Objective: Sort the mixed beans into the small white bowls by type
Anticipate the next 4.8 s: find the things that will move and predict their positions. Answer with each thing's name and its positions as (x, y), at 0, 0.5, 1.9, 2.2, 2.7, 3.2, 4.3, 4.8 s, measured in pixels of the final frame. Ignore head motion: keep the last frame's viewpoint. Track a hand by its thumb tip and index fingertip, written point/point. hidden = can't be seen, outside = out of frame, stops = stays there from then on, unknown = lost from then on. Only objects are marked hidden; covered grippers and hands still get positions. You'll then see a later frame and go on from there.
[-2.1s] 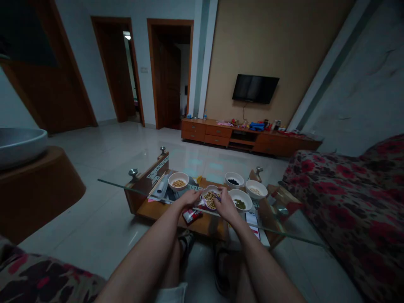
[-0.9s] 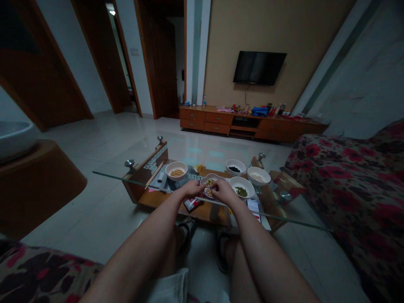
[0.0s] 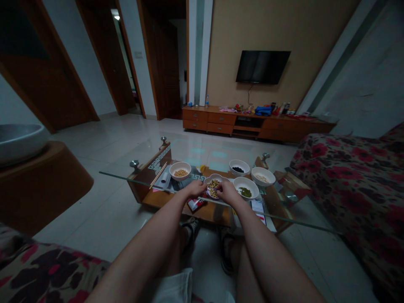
small purple spoon: (217, 188) (218, 188) (229, 183) (221, 187) (222, 188) (222, 190) (235, 185) (243, 185)
right hand: (219, 192)/(216, 194) (218, 191)/(215, 193) (229, 185)/(226, 184) (223, 190)/(220, 189) (222, 191)/(220, 193) (224, 193)/(221, 196) (233, 185)/(230, 184) (243, 185)/(241, 183)

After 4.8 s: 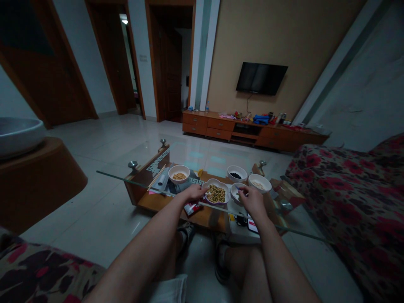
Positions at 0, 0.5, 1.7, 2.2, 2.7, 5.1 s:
small purple spoon: (241, 191) (226, 200) (228, 204) (228, 204) (245, 194) (227, 200)
left hand: (208, 188)/(202, 197) (208, 195)/(203, 201) (209, 201)/(202, 203) stops
right hand: (241, 191)/(238, 189) (227, 199)/(229, 202) (229, 207)/(229, 206) (229, 205)/(228, 206) (247, 194)/(246, 195) (229, 201)/(227, 202)

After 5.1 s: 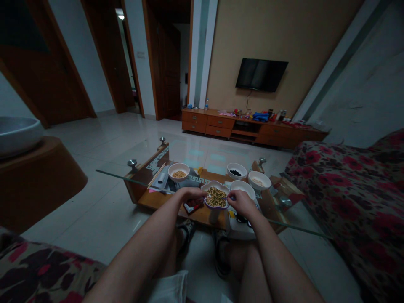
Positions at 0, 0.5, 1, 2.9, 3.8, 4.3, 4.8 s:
small purple spoon: (227, 197) (227, 195) (243, 189) (234, 188) (204, 157) (199, 151) (202, 149)
right hand: (228, 198)/(227, 200) (229, 197)/(227, 198) (243, 189)/(241, 189) (233, 189)/(232, 189) (205, 160)/(205, 159) (198, 151)/(198, 150) (201, 151)/(201, 154)

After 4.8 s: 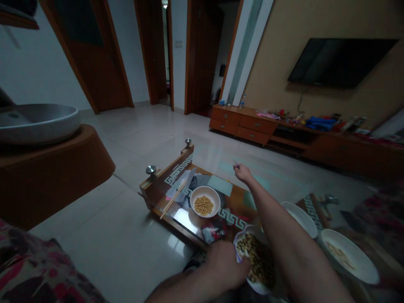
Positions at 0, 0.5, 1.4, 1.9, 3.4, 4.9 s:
small purple spoon: (236, 164) (307, 236) (277, 272) (269, 268) (266, 263) (267, 263)
scalloped dish of mixed beans: (256, 258) (255, 252) (253, 246) (251, 243) stops
left hand: (247, 258)/(240, 255) (240, 246)/(231, 239) (243, 242)/(229, 234) stops
right hand: (234, 167)/(233, 170) (303, 237)/(307, 246) (282, 281)/(278, 276) (271, 273)/(268, 267) (268, 270)/(266, 265) (269, 270)/(266, 265)

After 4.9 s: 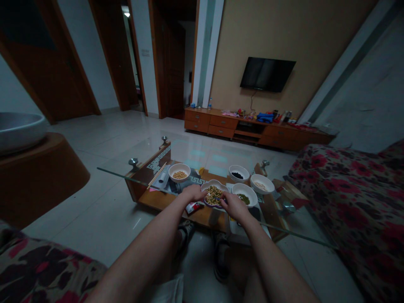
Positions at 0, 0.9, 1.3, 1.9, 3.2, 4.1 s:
small purple spoon: (221, 198) (249, 194) (244, 193) (227, 201) (224, 200) (244, 193)
right hand: (222, 200)/(221, 200) (249, 194)/(249, 196) (243, 193)/(242, 195) (226, 203)/(225, 203) (224, 202)/(224, 203) (243, 193)/(243, 195)

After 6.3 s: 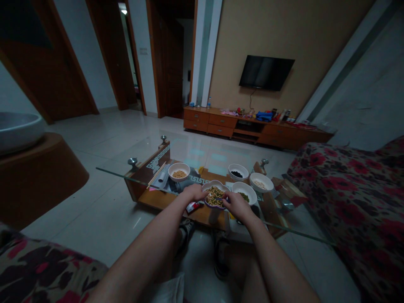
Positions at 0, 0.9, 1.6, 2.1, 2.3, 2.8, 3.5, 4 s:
small purple spoon: (223, 198) (223, 197) (223, 197) (223, 198) (223, 197) (241, 190) (227, 197) (227, 196)
right hand: (223, 200)/(223, 201) (223, 200)/(222, 201) (222, 200)/(222, 201) (223, 200)/(222, 201) (223, 200)/(222, 201) (241, 190)/(240, 191) (228, 198)/(227, 198) (228, 198)/(228, 198)

